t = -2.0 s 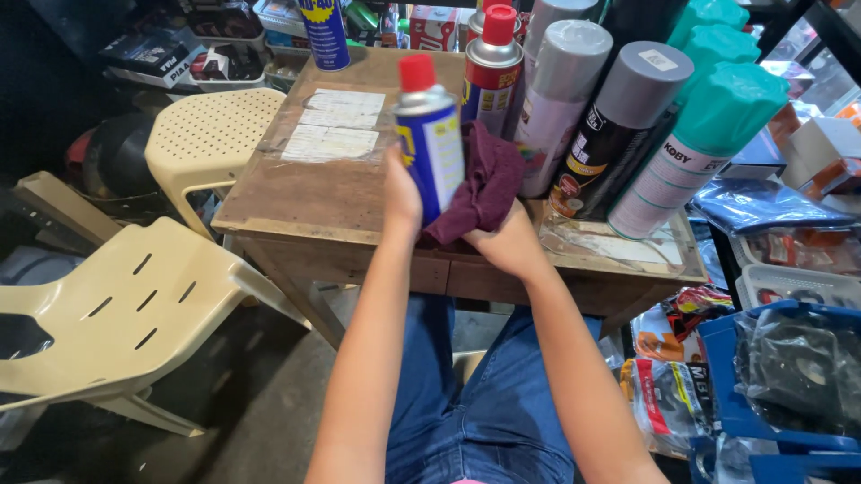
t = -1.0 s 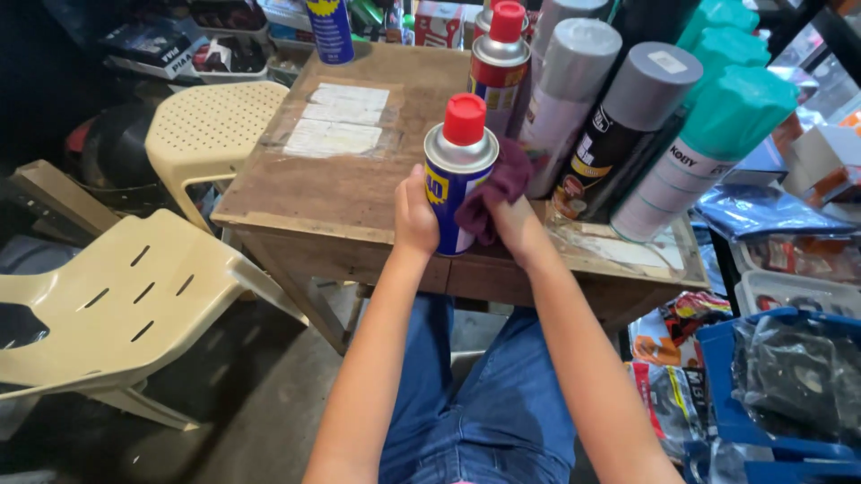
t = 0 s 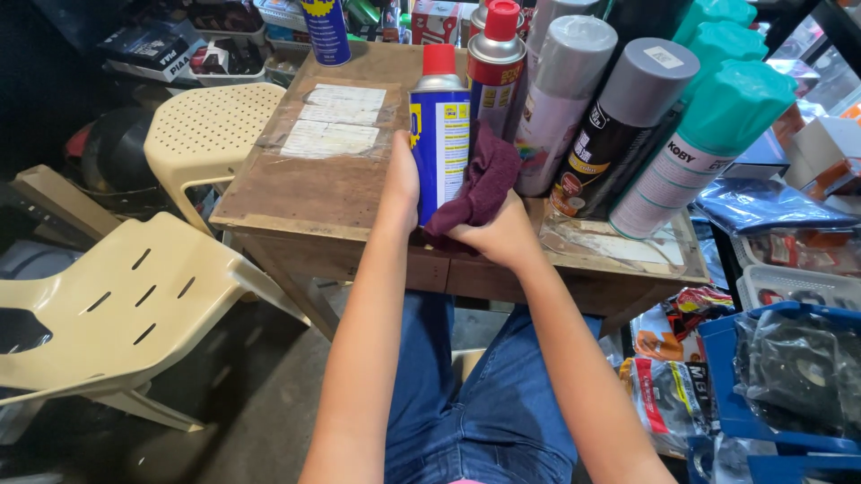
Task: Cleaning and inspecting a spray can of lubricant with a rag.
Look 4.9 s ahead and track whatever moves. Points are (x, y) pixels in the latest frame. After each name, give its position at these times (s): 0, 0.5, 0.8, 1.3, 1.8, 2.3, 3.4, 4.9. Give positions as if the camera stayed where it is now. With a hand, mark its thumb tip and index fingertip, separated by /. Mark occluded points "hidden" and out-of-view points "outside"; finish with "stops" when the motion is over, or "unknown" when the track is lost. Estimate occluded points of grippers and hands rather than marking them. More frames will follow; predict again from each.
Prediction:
blue WD-40 spray can with red cap: (440, 140) (449, 156) (451, 157) (439, 138) (445, 146) (463, 165) (461, 171) (485, 159)
maroon rag: (484, 183) (486, 157) (492, 126) (478, 182) (485, 186) (507, 136) (502, 197) (516, 160)
left hand: (409, 123)/(425, 142) (423, 163)/(423, 142) (420, 146)/(440, 150) (409, 126)/(431, 137) (421, 120)/(440, 140) (421, 164)/(461, 164) (429, 159)/(460, 154) (469, 180)/(468, 162)
right hand: (438, 228)/(464, 183) (438, 165)/(470, 145) (441, 145)/(470, 127) (424, 221)/(452, 178) (430, 211)/(464, 171) (444, 160)/(469, 132) (439, 221)/(471, 173) (470, 172)/(491, 159)

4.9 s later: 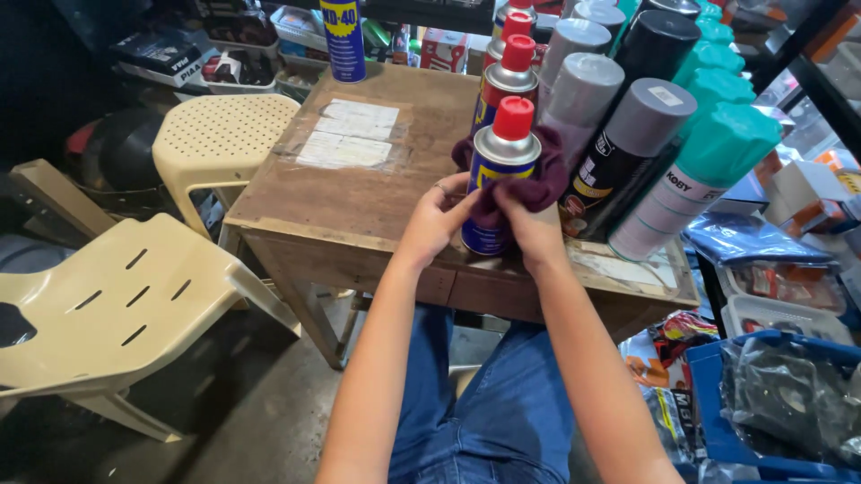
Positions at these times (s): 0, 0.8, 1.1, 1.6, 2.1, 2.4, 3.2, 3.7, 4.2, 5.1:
blue WD-40 spray can with red cap: (500, 177) (481, 168) (486, 170) (507, 186) (509, 196) (504, 193) (468, 169) (473, 186) (453, 167) (456, 171)
maroon rag: (530, 180) (512, 207) (516, 207) (542, 203) (541, 207) (542, 205) (510, 208) (508, 165) (492, 190) (493, 219)
left hand: (484, 197)/(483, 180) (462, 177)/(468, 170) (478, 180)/(476, 172) (476, 192)/(485, 177) (496, 223)/(493, 183) (497, 223)/(493, 184) (448, 165)/(459, 169) (450, 178)/(467, 177) (432, 165)/(450, 186) (434, 169)/(450, 181)
right hand: (486, 189)/(504, 178) (461, 254)/(467, 222) (466, 247)/(482, 209) (507, 191)/(518, 189) (539, 188)/(516, 207) (549, 176)/(513, 192) (474, 225)/(497, 222) (472, 159)/(487, 154) (449, 221)/(456, 193) (453, 238)/(459, 219)

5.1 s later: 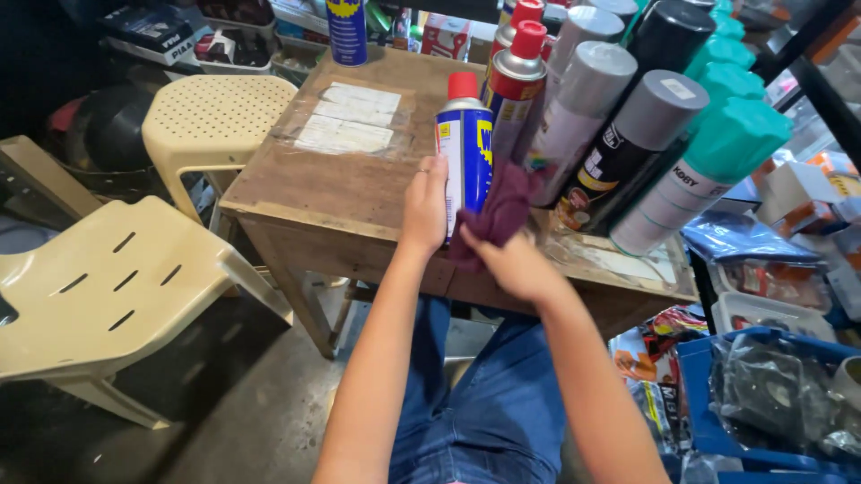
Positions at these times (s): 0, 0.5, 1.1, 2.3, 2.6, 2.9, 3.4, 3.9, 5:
blue WD-40 spray can with red cap: (464, 159) (471, 162) (466, 171) (472, 174) (464, 159) (471, 173) (466, 167) (472, 182) (468, 163)
maroon rag: (500, 210) (547, 214) (511, 178) (511, 164) (513, 184) (513, 126) (520, 178) (500, 108) (580, 212)
left hand: (442, 156)/(457, 169) (449, 157)/(464, 174) (444, 153)/(467, 147) (457, 153)/(476, 153) (456, 145)/(466, 146) (458, 144)/(475, 153) (452, 146)/(470, 154) (456, 159)/(467, 160) (452, 151)/(457, 141)
right hand: (459, 229)/(464, 209) (539, 243)/(561, 220) (480, 194)/(522, 142) (474, 182)/(526, 142) (472, 227)/(519, 159) (483, 119)/(510, 107) (472, 234)/(511, 166) (452, 111)/(493, 96) (635, 205)/(655, 207)

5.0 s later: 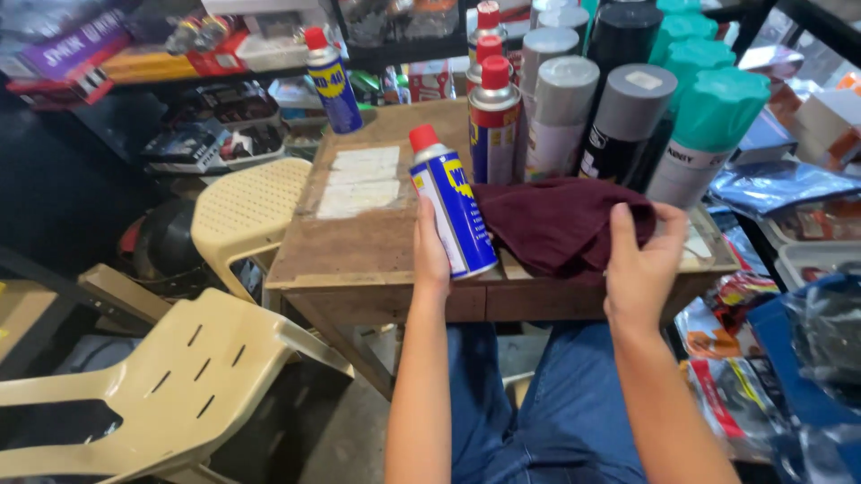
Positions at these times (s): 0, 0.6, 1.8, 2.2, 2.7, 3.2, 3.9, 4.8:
maroon rag: (562, 226) (546, 243) stops
left hand: (432, 199)/(439, 186) (460, 206)/(442, 188) (437, 204)/(444, 190) (435, 203)/(450, 195) stops
right hand: (615, 207)/(634, 204) (493, 255)/(488, 225) (502, 290)/(480, 261) (498, 282)/(478, 252) (509, 246)/(532, 208) (474, 240)/(493, 208) (512, 242)/(505, 230) (523, 230)/(515, 246)

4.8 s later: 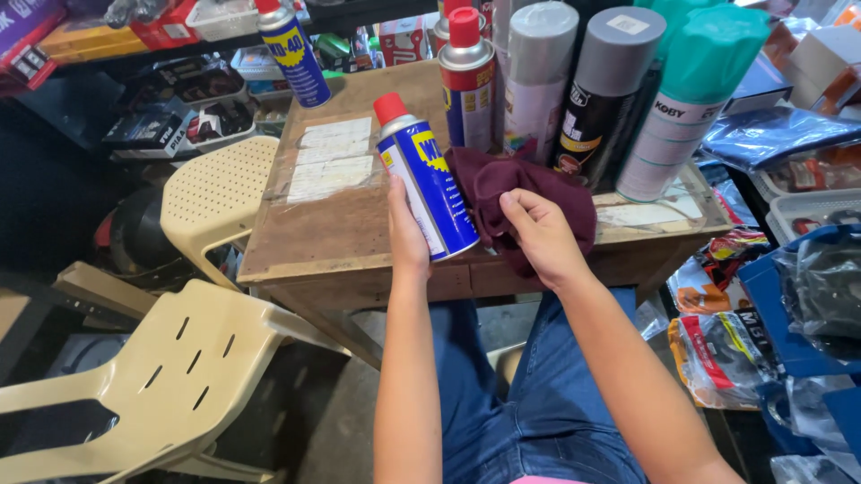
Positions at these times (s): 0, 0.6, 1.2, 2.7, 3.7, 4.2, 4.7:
blue WD-40 spray can with red cap: (425, 180) (426, 184) (423, 180) (424, 188) (433, 186) (441, 194) (439, 194)
left hand: (401, 175)/(414, 164) (401, 177)/(412, 163) (391, 172)/(410, 168) (405, 178)/(430, 178) (412, 184)/(430, 177) (444, 204)/(443, 184) (444, 197)/(446, 187)
right hand: (504, 196)/(496, 213) (509, 196)/(495, 192) (525, 184)/(514, 188) (528, 185)/(513, 184) (478, 223)/(481, 229) (460, 197)/(480, 216) (447, 209)/(478, 224)

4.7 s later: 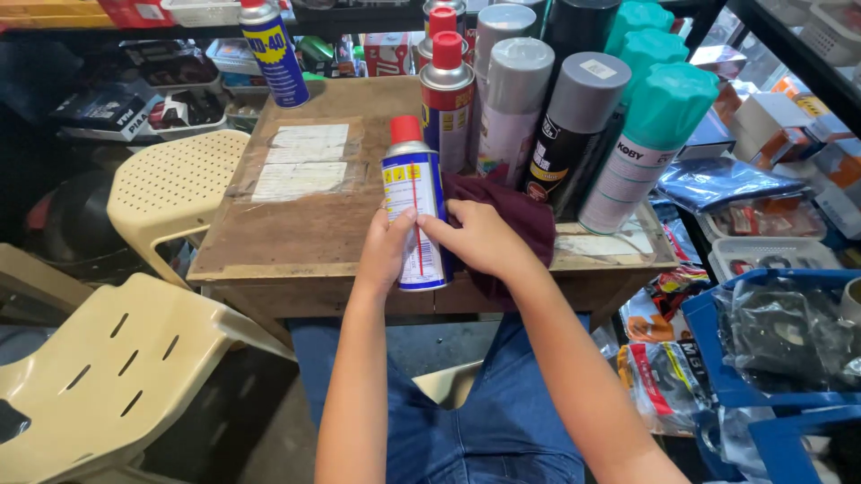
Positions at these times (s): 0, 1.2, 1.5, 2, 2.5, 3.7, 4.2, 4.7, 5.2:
blue WD-40 spray can with red cap: (414, 207) (424, 211) (428, 213) (429, 217) stops
left hand: (419, 210)/(421, 200) (424, 210)/(418, 192) (425, 222)/(418, 191) (428, 224)/(419, 191) (433, 209)/(430, 198) (439, 228)/(428, 200) (445, 235)/(423, 198) (427, 201)/(418, 188) (411, 191)/(425, 194)
right hand: (422, 223)/(451, 240) (458, 253)/(458, 246) (460, 251)/(463, 245) (442, 235)/(464, 250) (428, 216)/(459, 236) (439, 221)/(463, 254) (450, 229)/(466, 254) (471, 219)/(467, 228) (480, 188)/(474, 206)

